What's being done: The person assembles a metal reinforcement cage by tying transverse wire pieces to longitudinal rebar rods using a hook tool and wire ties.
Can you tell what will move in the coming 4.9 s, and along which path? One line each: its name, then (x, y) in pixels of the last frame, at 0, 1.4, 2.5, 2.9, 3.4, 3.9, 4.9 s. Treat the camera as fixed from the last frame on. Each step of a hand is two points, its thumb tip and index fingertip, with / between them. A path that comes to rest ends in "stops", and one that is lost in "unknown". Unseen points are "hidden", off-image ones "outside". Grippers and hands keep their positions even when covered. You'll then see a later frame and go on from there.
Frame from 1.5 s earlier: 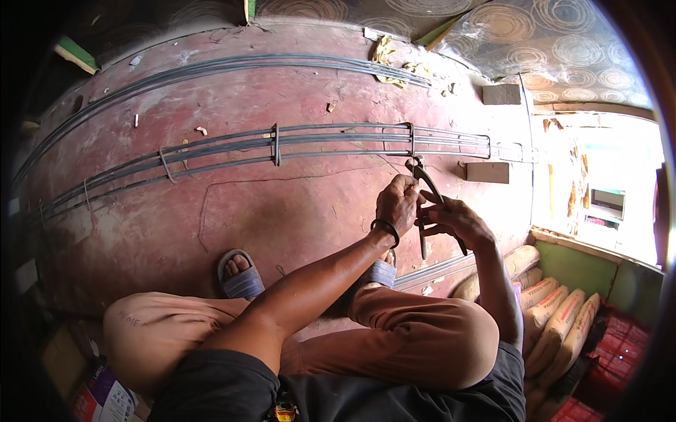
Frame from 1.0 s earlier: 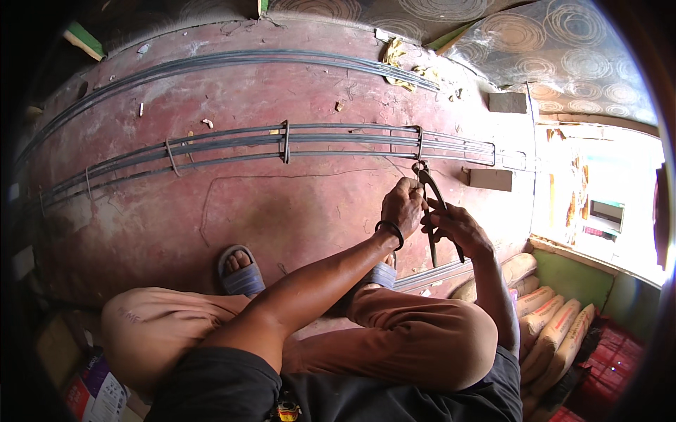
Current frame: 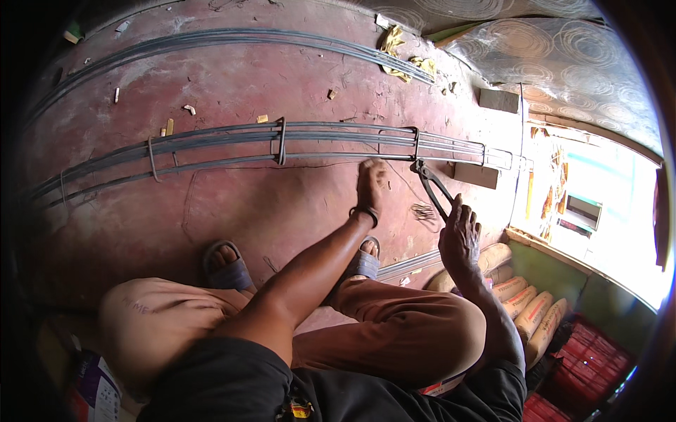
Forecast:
long-handled metal pincers: (434, 190) (430, 202) (446, 178) (433, 196) (430, 201) (440, 196) (445, 177)
coil of thin tie wire: (424, 213) (452, 195) (462, 167) (445, 183) (416, 209) (445, 184) (443, 192)
left hand: (373, 163)/(380, 160) (383, 125)/(383, 135) (384, 134)/(382, 139) (381, 135)/(378, 136) (389, 127)/(384, 130) (384, 131)/(376, 138) (396, 130)/(393, 134)
right hand: (451, 228)/(461, 195) (425, 240)/(438, 210) (471, 187)/(468, 181) (435, 225)/(434, 229) (427, 224)/(417, 231) (439, 229)/(451, 194) (469, 180)/(465, 175)

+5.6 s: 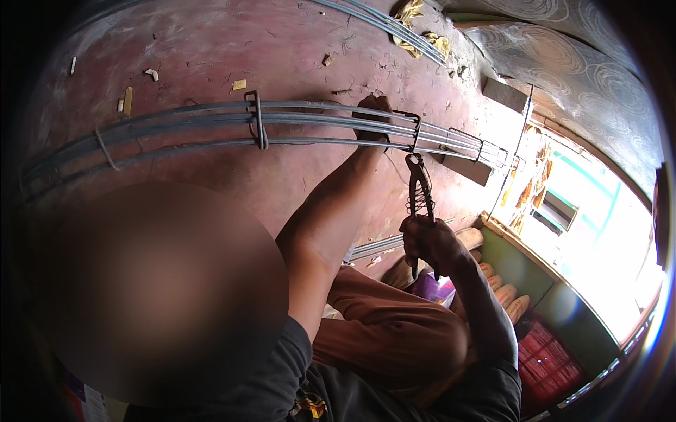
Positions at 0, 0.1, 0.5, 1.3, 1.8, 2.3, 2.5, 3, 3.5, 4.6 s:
long-handled metal pincers: (421, 200) (421, 201) (413, 196) (419, 210) (397, 184) (403, 173) (388, 192) (393, 175) (384, 192) (394, 159)
coil of thin tie wire: (423, 197) (428, 197) (434, 197) (428, 193) (425, 190) (421, 188) (407, 190) (411, 183) (375, 192) hidden
left hand: (385, 103)/(376, 107) (387, 99)/(377, 106) (371, 133)/(370, 149) (434, 171)/(433, 175) (430, 173)/(415, 175) (433, 159)/(421, 165) (426, 171)/(410, 173) (427, 159)/(413, 163) (396, 184)/(388, 184) (386, 140)/(384, 133)
right hand: (411, 222)/(407, 229) (409, 221)/(404, 231) (407, 220)/(400, 226) (421, 239)/(405, 238) (390, 214)/(385, 223) (397, 209)/(399, 200) (399, 219)/(377, 224) (390, 213)/(405, 188) (388, 227)/(373, 207) (398, 187)/(399, 183)

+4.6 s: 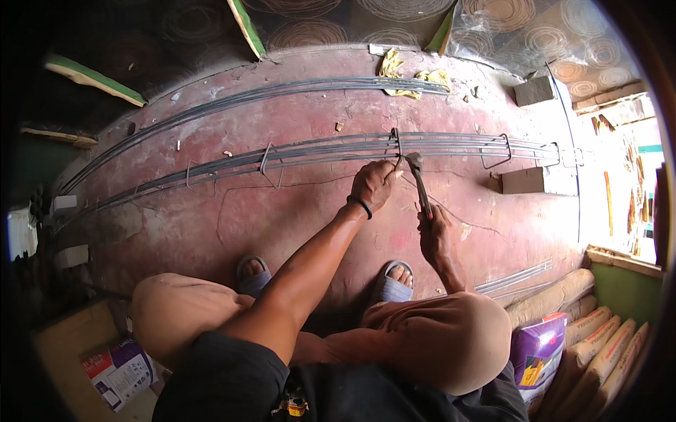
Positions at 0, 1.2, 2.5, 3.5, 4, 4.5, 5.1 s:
long-handled metal pincers: (421, 190) (394, 233) (399, 223) stops
coil of thin tie wire: hidden (394, 213) (496, 192) (491, 147) (487, 127) (475, 130) (463, 133)
left hand: (397, 170)/(396, 166) (386, 188)/(390, 193) (385, 121)/(375, 121) (387, 138)/(389, 134) (381, 137)/(385, 129) (409, 85)/(399, 100) (387, 127)/(388, 124)
right hand: (424, 210)/(425, 207) (400, 212)/(394, 202) (494, 164)/(473, 171) (436, 155)/(432, 149) (454, 110)/(450, 113) (439, 84)/(433, 77) (444, 119)/(433, 122)

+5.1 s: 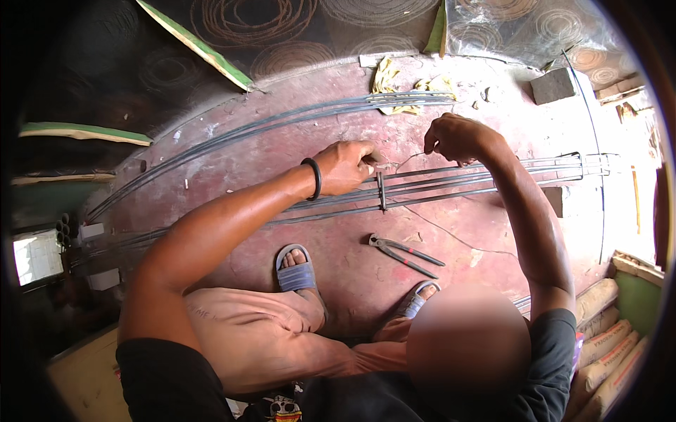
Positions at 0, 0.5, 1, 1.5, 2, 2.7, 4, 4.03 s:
coil of thin tie wire: (465, 159) (448, 159) (434, 155) hidden hidden hidden hidden hidden
left hand: (371, 167)/(375, 160) (378, 185)/(387, 171) (384, 195)/(387, 190) (386, 186)/(384, 183) (384, 168)/(376, 167) (366, 165)/(365, 166) stops
right hand: (441, 145)/(430, 149) (428, 162)/(421, 169) (411, 159)/(405, 165) (388, 167)/(386, 166) (400, 157)/(400, 157) (379, 170)/(385, 164) (391, 168)/(392, 165) (391, 168)/(393, 165)

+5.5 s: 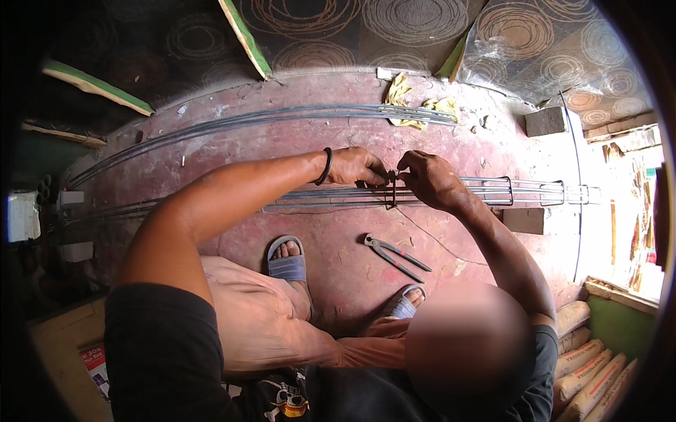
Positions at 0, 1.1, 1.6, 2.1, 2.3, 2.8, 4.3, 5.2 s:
left hand: (383, 184)/(386, 181) (381, 179)/(385, 180) (376, 187)/(382, 179) (378, 180)/(381, 168) (379, 179)/(380, 158) (374, 184)/(382, 169) (372, 189)/(378, 188) (365, 189)/(370, 186)
right hand: (408, 176)/(404, 167) (406, 175)/(404, 170) (403, 177)/(401, 170) (393, 177)/(391, 171) (393, 176)/(392, 170) (393, 179)/(389, 171) (394, 184)/(393, 177) (395, 182)/(397, 175)

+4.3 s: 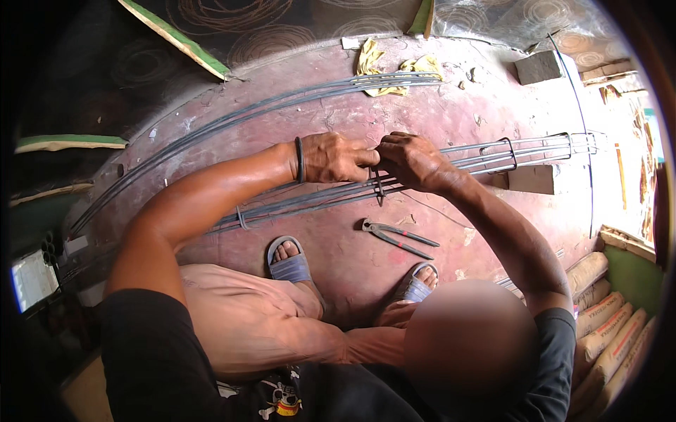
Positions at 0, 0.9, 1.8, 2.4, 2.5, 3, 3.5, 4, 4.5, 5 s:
left hand: (356, 177)/(363, 174) (349, 178)/(354, 174) (351, 170)/(351, 164) (354, 177)/(351, 173) (357, 177)/(352, 172) (355, 154)/(347, 155) (364, 156)/(364, 157) (375, 156)/(370, 154) (377, 151)/(376, 152) (374, 159)/(370, 160)
right hand: (380, 167)/(378, 159) (380, 165)/(382, 156) (378, 165)/(376, 154) (382, 168)/(378, 154) (381, 170)/(377, 156) (378, 167)/(374, 154) (385, 162)/(379, 151) (379, 166)/(372, 158) (385, 156)/(379, 153) (366, 154)/(356, 152)

